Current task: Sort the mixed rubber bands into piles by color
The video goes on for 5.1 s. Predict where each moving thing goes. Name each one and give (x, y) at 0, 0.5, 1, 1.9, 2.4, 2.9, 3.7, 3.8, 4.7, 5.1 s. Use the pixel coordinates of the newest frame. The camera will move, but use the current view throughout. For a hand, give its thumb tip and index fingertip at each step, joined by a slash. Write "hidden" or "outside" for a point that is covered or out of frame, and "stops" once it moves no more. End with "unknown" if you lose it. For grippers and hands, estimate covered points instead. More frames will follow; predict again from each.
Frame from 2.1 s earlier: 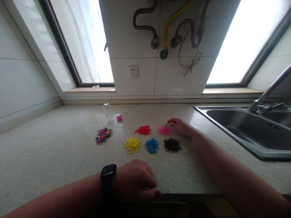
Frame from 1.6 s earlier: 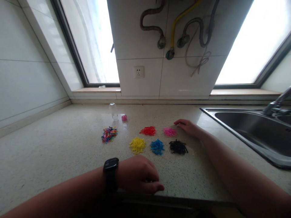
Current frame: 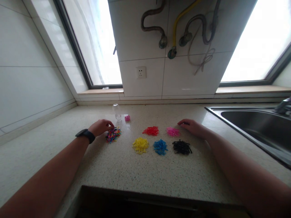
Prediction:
black rubber band: hidden (116, 124) (142, 128) (179, 140) hidden hidden hidden hidden hidden hidden
left hand: (114, 127)/(113, 128) (116, 125)/(115, 126) (140, 130)/(140, 132) (178, 140)/(175, 140) (186, 140)/(186, 141) (179, 172)/(180, 172) (175, 206)/(179, 199) (174, 208)/(178, 198) (175, 211)/(176, 202) (176, 209)/(175, 202)
right hand: (181, 125)/(178, 125) (181, 125)/(178, 125) (181, 125)/(178, 125) (180, 125)/(177, 125) (180, 125)/(176, 125) (180, 125)/(176, 125) (179, 125)/(175, 125) (176, 122)/(173, 121) (120, 139)/(120, 137) (117, 138)/(118, 138)

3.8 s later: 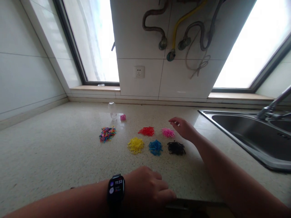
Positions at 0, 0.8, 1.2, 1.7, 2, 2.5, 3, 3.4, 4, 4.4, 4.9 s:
blue rubber band: hidden hidden hidden (130, 125) (158, 123) (162, 124) (161, 125) (157, 132) (156, 147) hidden hidden
left hand: (167, 208)/(172, 199) (169, 211)/(169, 202) (169, 209)/(169, 202) (169, 210)/(171, 202) stops
right hand: (172, 123)/(169, 122) (115, 138)/(115, 136) (111, 137)/(113, 137) (131, 125)/(131, 126) (159, 123)/(158, 124) (164, 125)/(163, 127) (164, 125)/(164, 127) (160, 133)/(161, 135) (160, 149)/(159, 150) (164, 136)/(162, 137) (171, 124)/(169, 125)

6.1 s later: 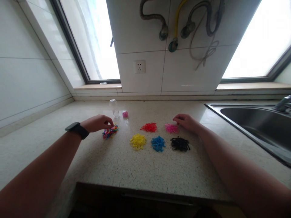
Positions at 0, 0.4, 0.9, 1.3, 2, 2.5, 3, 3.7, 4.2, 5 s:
pink rubber band: hidden hidden hidden hidden hidden (115, 125) (128, 126) (172, 124) hidden hidden
left hand: (113, 127)/(113, 127) (111, 127)/(112, 127) (111, 127)/(112, 128) (112, 128)/(112, 128) (111, 128)/(111, 128) (115, 125)/(113, 126) (127, 125)/(128, 125) (171, 122)/(173, 123) (169, 123)/(171, 122) (177, 206)/(178, 206)

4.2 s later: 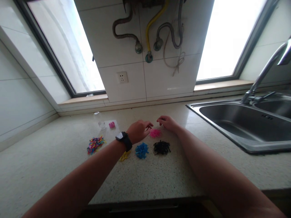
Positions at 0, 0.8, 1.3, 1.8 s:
left hand: (150, 129)/(152, 128) (156, 211)/(157, 211) (160, 213)/(153, 206) (160, 214)/(151, 206)
right hand: (158, 121)/(158, 123) (157, 122)/(157, 124) (153, 122)/(152, 122) (115, 144)/(109, 141)

